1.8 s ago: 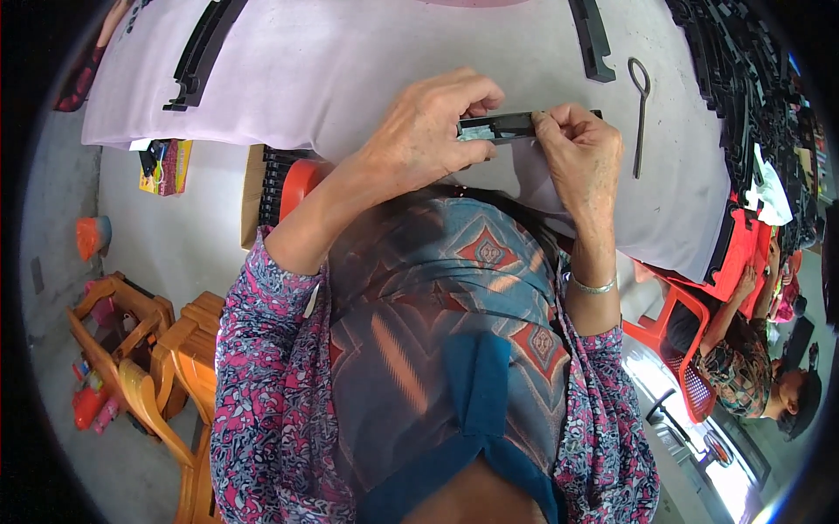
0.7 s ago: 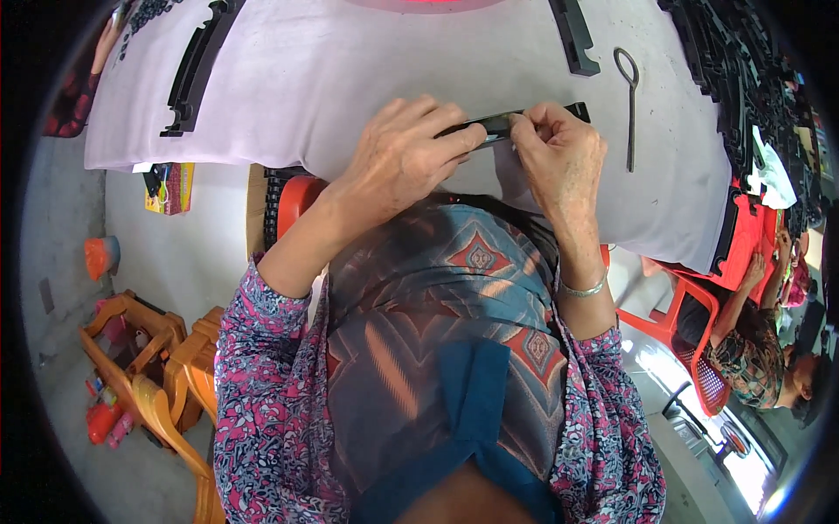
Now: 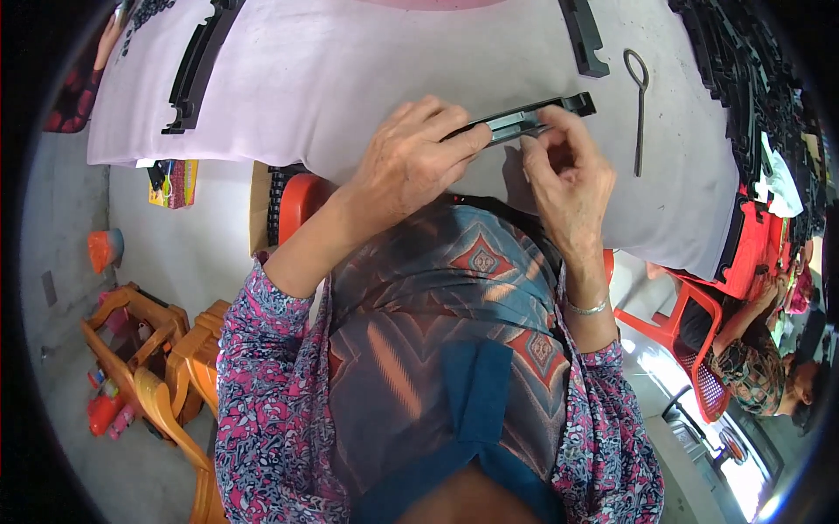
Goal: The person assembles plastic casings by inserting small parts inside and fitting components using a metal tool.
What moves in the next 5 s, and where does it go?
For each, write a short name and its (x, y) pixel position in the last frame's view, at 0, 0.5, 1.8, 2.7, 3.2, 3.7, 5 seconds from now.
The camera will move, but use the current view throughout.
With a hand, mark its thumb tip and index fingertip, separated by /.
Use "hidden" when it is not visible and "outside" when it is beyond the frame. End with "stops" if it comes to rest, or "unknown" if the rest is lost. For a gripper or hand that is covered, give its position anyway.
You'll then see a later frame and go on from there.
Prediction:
long black plastic casing: (496, 127) (487, 128) (498, 122) (495, 150) stops
metal rod tool with loop handle: (641, 106) (641, 106) (641, 106) (634, 108) (636, 108) (646, 127) (610, 130)
left hand: (464, 152)/(481, 137) (461, 155)/(474, 138) (481, 160)/(489, 128) (479, 164)/(497, 154) stops
right hand: (530, 146)/(540, 117) (508, 152)/(499, 130) (518, 132)/(510, 119) (631, 99)/(638, 102) (632, 98)/(639, 96) (660, 119)/(647, 100) (598, 98)/(602, 100)

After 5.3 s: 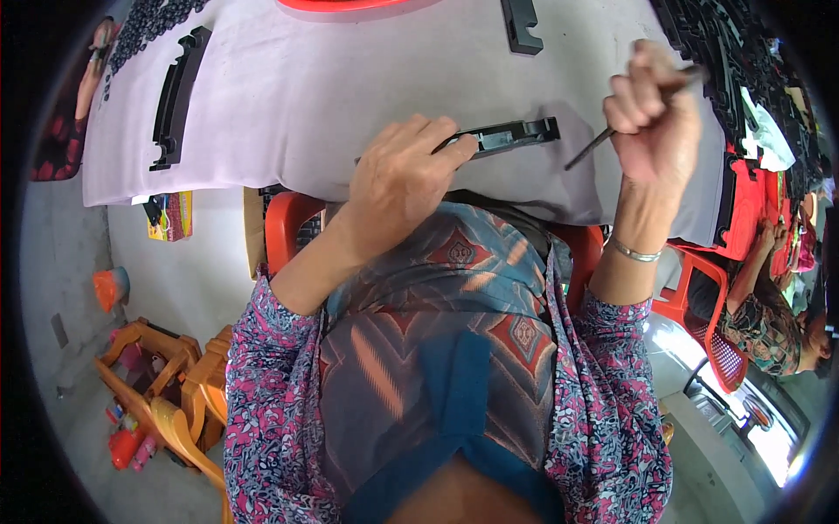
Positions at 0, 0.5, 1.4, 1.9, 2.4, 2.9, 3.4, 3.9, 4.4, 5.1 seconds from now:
metal rod tool with loop handle: (636, 114) (587, 115) (542, 112) (522, 127) (520, 128) (539, 107) (584, 112) (579, 110) stops
left hand: (450, 161)/(466, 146) (450, 161)/(468, 146) (454, 161)/(473, 145) (449, 160)/(475, 140) (449, 159)/(482, 137) (452, 155)/(474, 140) stops
right hand: (669, 60)/(644, 70) (660, 51)/(615, 112) (556, 50)/(542, 118) (508, 76)/(515, 118) (501, 77)/(515, 118) (543, 43)/(532, 106) (621, 70)/(584, 112) (611, 75)/(574, 112) (610, 74)/(573, 111) unknown

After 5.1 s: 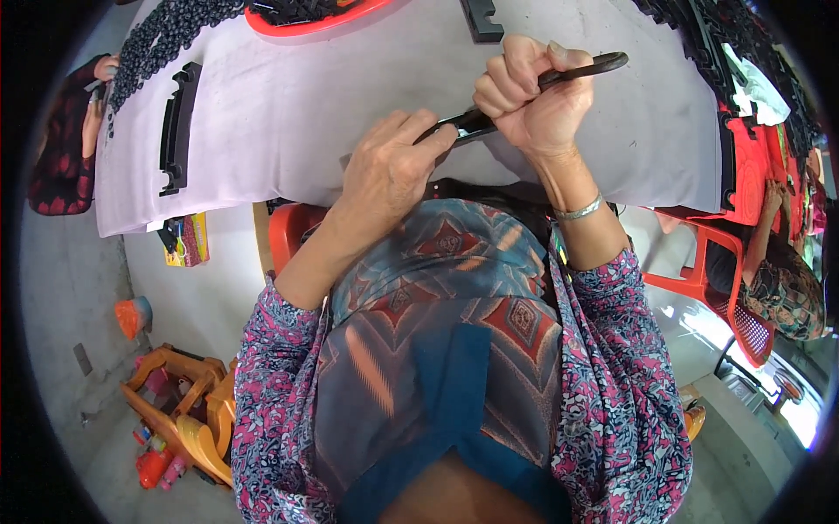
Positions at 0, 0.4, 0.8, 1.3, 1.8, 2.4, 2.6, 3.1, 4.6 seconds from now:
long black plastic casing: (444, 132) (443, 133) (409, 145) (423, 132) (438, 123) (449, 115) (443, 123) (436, 106) (444, 131)
metal rod tool with loop handle: (534, 83) (532, 82) (515, 83) (556, 66) (528, 64) (559, 65) (560, 67) (573, 70) (570, 83)
left hand: (436, 148)/(447, 133) (427, 151)/(446, 129) (420, 151)/(432, 133) (413, 147)/(429, 125) (404, 134)/(429, 121) (478, 158)/(489, 110) (492, 167)/(489, 127) (470, 167)/(458, 82) (436, 154)/(442, 122)

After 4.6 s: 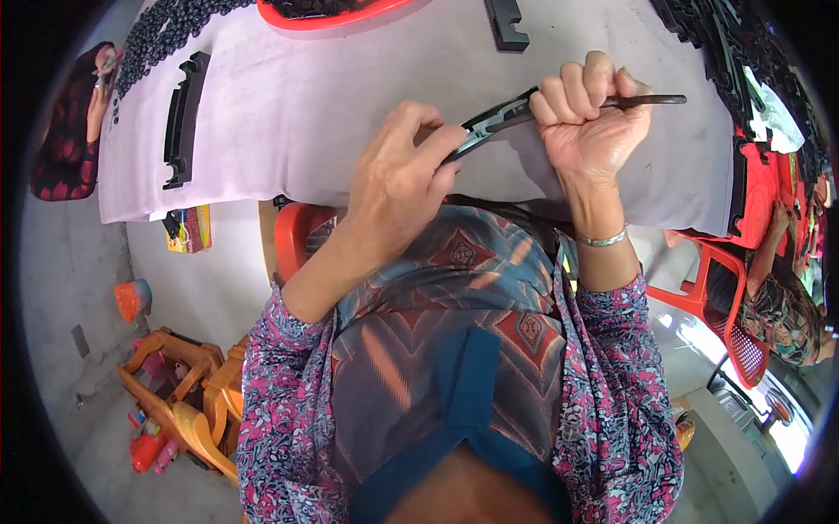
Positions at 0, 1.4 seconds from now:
metal rod tool with loop handle: (593, 103) (571, 96)
right hand: (633, 72)/(603, 104) (598, 57)/(578, 96)

